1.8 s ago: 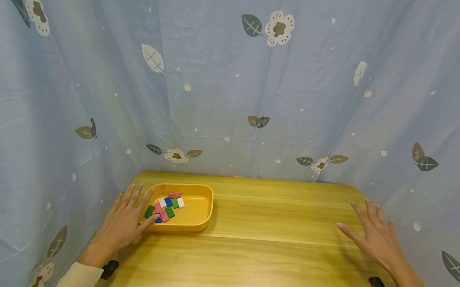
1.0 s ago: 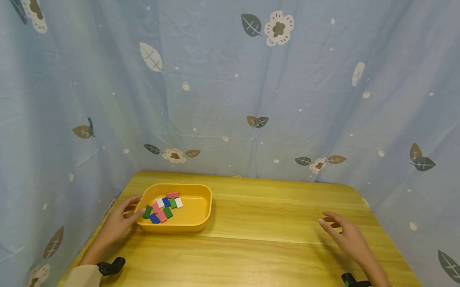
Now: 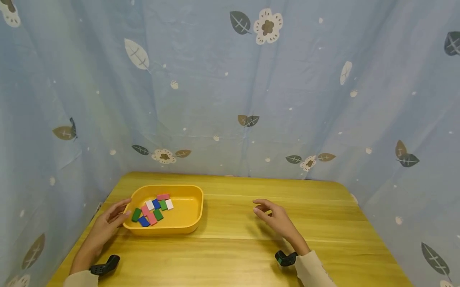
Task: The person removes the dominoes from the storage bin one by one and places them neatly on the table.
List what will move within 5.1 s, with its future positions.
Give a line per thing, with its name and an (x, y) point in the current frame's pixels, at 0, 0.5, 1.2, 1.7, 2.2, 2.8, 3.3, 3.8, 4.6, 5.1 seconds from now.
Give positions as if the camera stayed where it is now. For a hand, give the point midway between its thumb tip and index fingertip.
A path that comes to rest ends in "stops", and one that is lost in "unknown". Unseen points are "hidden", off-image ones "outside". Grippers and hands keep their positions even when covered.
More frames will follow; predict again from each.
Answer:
right hand: (251, 206) (219, 197) (191, 195) (173, 200) (166, 207) (162, 215) (162, 219) (167, 212) (167, 217) (165, 210)

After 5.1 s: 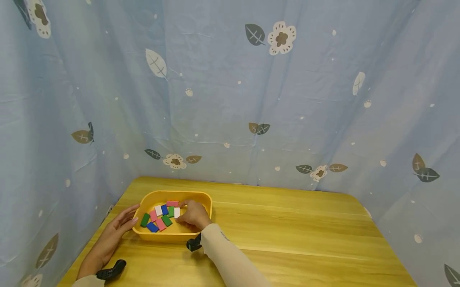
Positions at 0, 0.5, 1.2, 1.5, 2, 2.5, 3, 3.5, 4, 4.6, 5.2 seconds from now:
white domino: (177, 212) (178, 212) (184, 201) (191, 196) (209, 195) (227, 197) (245, 203) (251, 206) (250, 206) stops
right hand: (174, 214) (175, 215) (182, 204) (189, 199) (206, 197) (225, 198) (242, 204) (248, 207) stops

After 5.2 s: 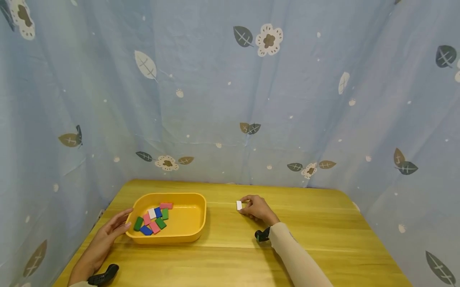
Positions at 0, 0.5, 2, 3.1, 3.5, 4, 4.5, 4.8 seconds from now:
right hand: (237, 207) (238, 204) (184, 203) (166, 220) (165, 224) (162, 225) (158, 223) (158, 226)

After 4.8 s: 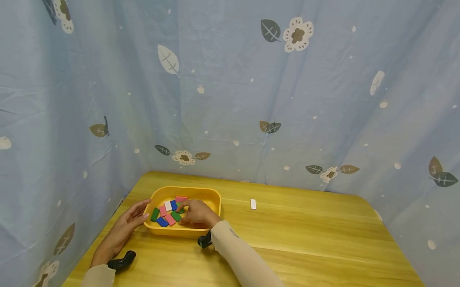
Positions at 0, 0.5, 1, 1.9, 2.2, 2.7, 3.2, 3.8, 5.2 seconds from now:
green domino: (176, 216) (176, 216) (176, 216) (183, 208) (192, 205) (209, 200) (230, 197) (254, 201) (264, 205)
right hand: (174, 220) (177, 225) (173, 222) (183, 210) (190, 207) (208, 202) (228, 199) (252, 202) (262, 206)

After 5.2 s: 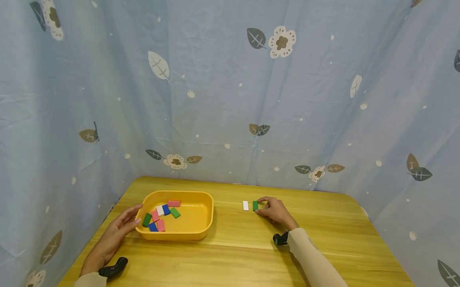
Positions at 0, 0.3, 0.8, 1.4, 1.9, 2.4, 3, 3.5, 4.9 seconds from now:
right hand: (254, 207) (254, 207) (255, 207) (244, 195) (224, 189) (203, 190) (183, 192) (175, 199) (171, 215)

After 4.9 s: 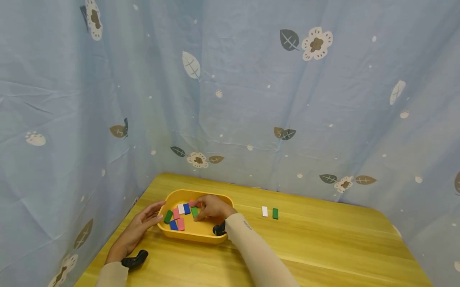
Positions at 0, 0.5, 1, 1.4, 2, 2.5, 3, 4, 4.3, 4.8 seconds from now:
green domino: (195, 212) (196, 215) (195, 214) (198, 203) (222, 199) (243, 198) (268, 203) (289, 214) stops
right hand: (191, 213) (193, 216) (193, 215) (196, 204) (219, 199) (241, 199) (265, 204) (286, 216) stops

